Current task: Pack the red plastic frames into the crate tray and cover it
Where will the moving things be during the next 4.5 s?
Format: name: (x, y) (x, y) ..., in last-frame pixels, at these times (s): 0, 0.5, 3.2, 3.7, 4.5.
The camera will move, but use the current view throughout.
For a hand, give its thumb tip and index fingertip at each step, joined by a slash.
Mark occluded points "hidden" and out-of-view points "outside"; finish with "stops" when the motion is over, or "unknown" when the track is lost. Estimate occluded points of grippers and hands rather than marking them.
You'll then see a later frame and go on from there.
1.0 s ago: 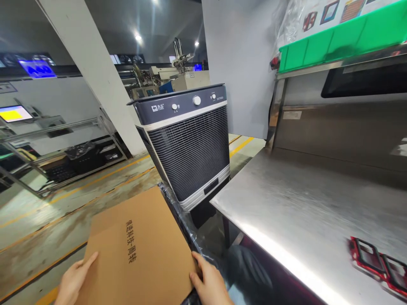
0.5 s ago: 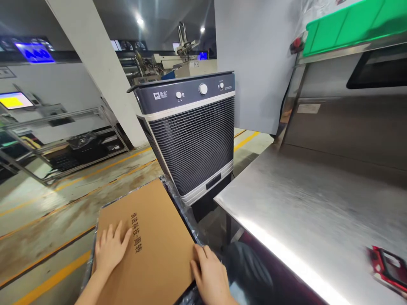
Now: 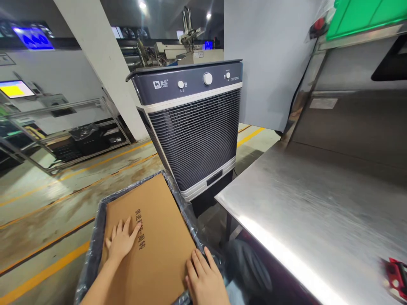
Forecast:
left hand: (136, 224)/(128, 220) (139, 221)/(131, 216) (132, 205)/(124, 201) (166, 251)/(167, 232) (182, 278)/(200, 267)
right hand: (183, 279)/(183, 262) (177, 293)/(185, 265) (183, 285)/(188, 269) (186, 282)/(191, 281) (197, 279)/(193, 285)

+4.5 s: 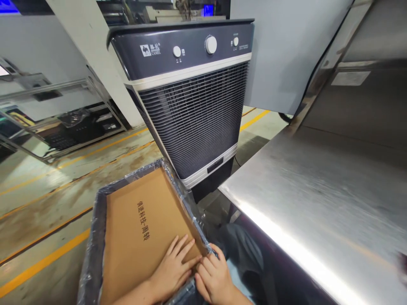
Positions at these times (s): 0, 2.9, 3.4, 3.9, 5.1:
brown cardboard sheet with printed text: (148, 236) (144, 250) (144, 250) (144, 250) (148, 239)
right hand: (201, 272)/(197, 276) (200, 282)/(195, 278) stops

